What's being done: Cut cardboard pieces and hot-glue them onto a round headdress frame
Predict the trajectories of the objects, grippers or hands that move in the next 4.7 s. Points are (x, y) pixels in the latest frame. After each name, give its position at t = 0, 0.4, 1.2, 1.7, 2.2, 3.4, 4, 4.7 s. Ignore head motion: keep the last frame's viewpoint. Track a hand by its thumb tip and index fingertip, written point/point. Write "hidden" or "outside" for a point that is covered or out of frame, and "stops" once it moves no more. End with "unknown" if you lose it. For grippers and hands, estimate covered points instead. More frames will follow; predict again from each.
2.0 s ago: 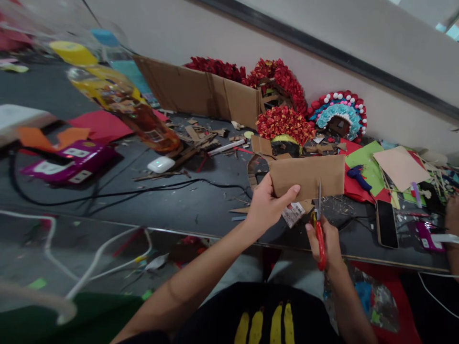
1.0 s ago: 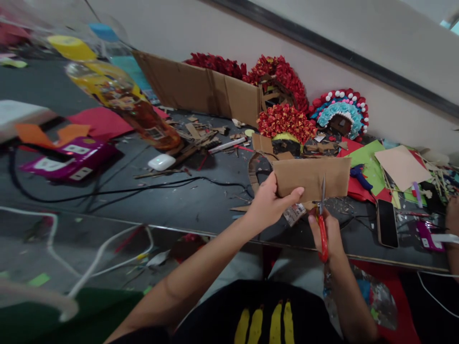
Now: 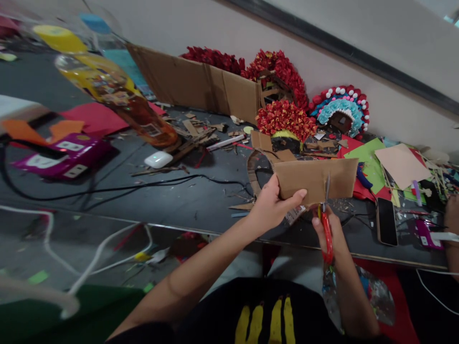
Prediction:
red and yellow scissors: (326, 219) (324, 218) (325, 227) (323, 223) (325, 225) (324, 228) (331, 234) (343, 200)
larger plain cardboard piece: (301, 182) (299, 183) (299, 192) (297, 188) (298, 192) (284, 183) (303, 202) (283, 185)
small printed cardboard piece: (343, 178) (347, 180) (341, 187) (337, 179) (337, 184) (323, 169) (340, 193) (314, 172)
left hand: (303, 191)/(294, 175) (305, 193)/(293, 179) (306, 191)/(303, 190) (305, 185)/(297, 184) (303, 188)/(298, 187) (287, 177)/(279, 172) (309, 200)/(303, 198) (279, 181)/(275, 176)
right hand: (310, 217)/(307, 209) (315, 210)/(313, 214) (314, 215)/(309, 216) (309, 213)/(312, 213) (309, 219)/(312, 216) (307, 227)/(306, 219) (310, 220)/(308, 218) (328, 200)/(335, 200)

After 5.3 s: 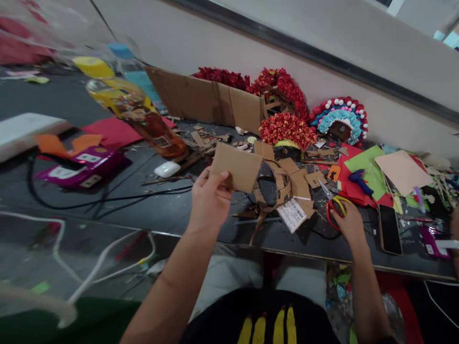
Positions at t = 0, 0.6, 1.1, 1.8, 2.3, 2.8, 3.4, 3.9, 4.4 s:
red and yellow scissors: (334, 204) (341, 212) stops
larger plain cardboard piece: (237, 168) (203, 180) (203, 180) (203, 180) (203, 180) (203, 180) (203, 180) (203, 180) (228, 177)
small printed cardboard piece: (315, 179) (314, 178) (317, 176) (283, 148) (285, 148) (286, 150) (339, 169) stops
round cardboard headdress frame: (278, 186) (279, 184) (274, 182) (276, 190) (276, 190) (278, 190) (259, 162) (274, 168) (303, 170)
left hand: (229, 173)/(219, 171) (260, 165)/(264, 152) (251, 165)/(262, 163) (250, 176)/(257, 176) (251, 176)/(259, 177) (251, 176)/(261, 178) (226, 152)/(229, 146) (245, 163)/(245, 155) (242, 186)/(219, 164)
right hand: (333, 210)/(337, 201) (315, 180)/(321, 171) (319, 171)/(318, 171) (284, 127)/(278, 120) (288, 131)/(283, 123) (284, 132)/(277, 122) (333, 152)/(337, 149) (312, 168)/(312, 168) (330, 168)/(331, 165)

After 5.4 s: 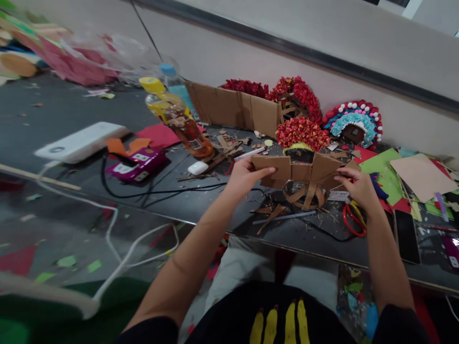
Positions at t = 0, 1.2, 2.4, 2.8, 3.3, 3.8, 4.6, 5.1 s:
red and yellow scissors: (353, 216) (353, 216) (352, 211) (351, 210) (351, 209) (366, 222) (343, 226) (338, 219)
larger plain cardboard piece: (273, 170) (279, 172) (270, 174) (270, 178) (267, 178) (277, 162) (316, 151) (323, 152)
round cardboard headdress frame: (308, 183) (304, 193) (304, 193) (304, 193) (307, 191) (311, 189) (337, 189) (333, 187)
left hand: (275, 170)/(268, 161) (280, 174)/(272, 172) (271, 171)/(273, 167) (272, 178)/(275, 172) (270, 191)/(271, 179) (279, 177)/(277, 164) (306, 166)/(308, 154) (311, 164)/(314, 155)
right hand: (335, 177)/(333, 172) (330, 219)/(326, 218) (351, 214)/(353, 207) (352, 212)/(354, 204) (350, 211)/(353, 206) (365, 227)/(370, 227) (330, 233)/(337, 219) unknown

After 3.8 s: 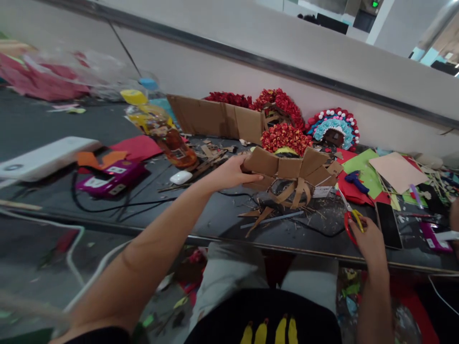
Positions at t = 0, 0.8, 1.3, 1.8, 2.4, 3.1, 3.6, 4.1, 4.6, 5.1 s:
red and yellow scissors: (351, 215) (328, 218) (323, 212) (319, 207) (317, 204) (314, 195) (316, 194) (303, 216) (291, 240) (302, 242)
larger plain cardboard piece: (262, 163) (294, 148) (301, 148) (299, 145) (301, 138) (291, 125) (274, 119) (204, 153) (255, 190) (278, 195)
round cardboard headdress frame: (293, 183) (313, 178) (311, 178) (310, 176) (310, 172) (309, 168) (303, 170) (271, 182) (259, 196) (259, 196)
left hand: (265, 178)/(262, 167) (288, 164)/(291, 154) (293, 162)/(296, 154) (291, 159)/(292, 154) (296, 155)/(296, 141) (296, 150)/(288, 138) (283, 146)/(272, 139) (214, 164)/(207, 164) (255, 207)/(251, 203) (275, 214)/(275, 214)
right hand: (350, 220)/(356, 220) (318, 227)/(324, 214) unknown

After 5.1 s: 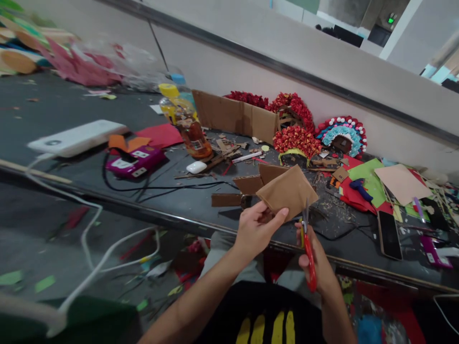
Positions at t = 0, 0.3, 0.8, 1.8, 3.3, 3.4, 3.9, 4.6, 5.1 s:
red and yellow scissors: (307, 240) (311, 241) (316, 240) (318, 240) (335, 213) (334, 214) (334, 217) (348, 209) (331, 247)
larger plain cardboard piece: (288, 193) (292, 196) (300, 204) (304, 210) (192, 178) (192, 174) (212, 174) (207, 202) (294, 211)
left hand: (284, 210)/(283, 211) (290, 213)/(287, 218) (298, 219)/(296, 225) (301, 225)/(299, 230) (209, 198)/(200, 201) (203, 193)/(195, 197) (221, 190)/(217, 188) (198, 194)/(185, 182) (292, 216)/(282, 210)
right hand: (293, 250)/(293, 226) (299, 246)/(298, 232) (304, 243)/(304, 236) (307, 234)/(307, 236) (332, 218)/(337, 211) (332, 218)/(338, 212) (334, 218)/(339, 215) (344, 215)/(350, 211) (334, 256)/(320, 242)

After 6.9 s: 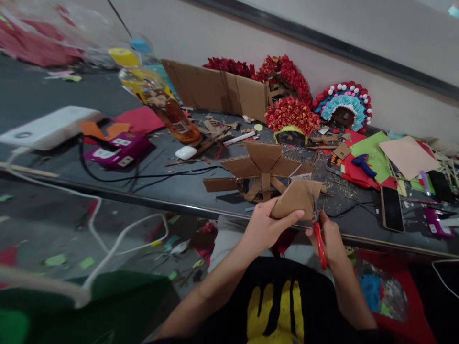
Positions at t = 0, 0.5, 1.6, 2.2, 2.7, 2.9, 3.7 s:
red and yellow scissors: (318, 229) (320, 221) (347, 202) stops
larger plain cardboard piece: (296, 199) (298, 199) (198, 159) (218, 142) (291, 107) (297, 109) (296, 108)
round cardboard headdress frame: (264, 173) (264, 173) (262, 175) (268, 167) (298, 161) (301, 162) (303, 160)
left hand: (300, 211)/(291, 214) (303, 212)/(295, 212) (199, 163)/(194, 158) (218, 144)/(215, 132) (293, 106)/(284, 104) (298, 105)/(290, 105) (295, 106)/(290, 103)
right hand: (306, 229)/(307, 222) (310, 222)/(309, 218) (308, 177)/(318, 163) (316, 173)/(319, 169) (330, 185)/(330, 181) stops

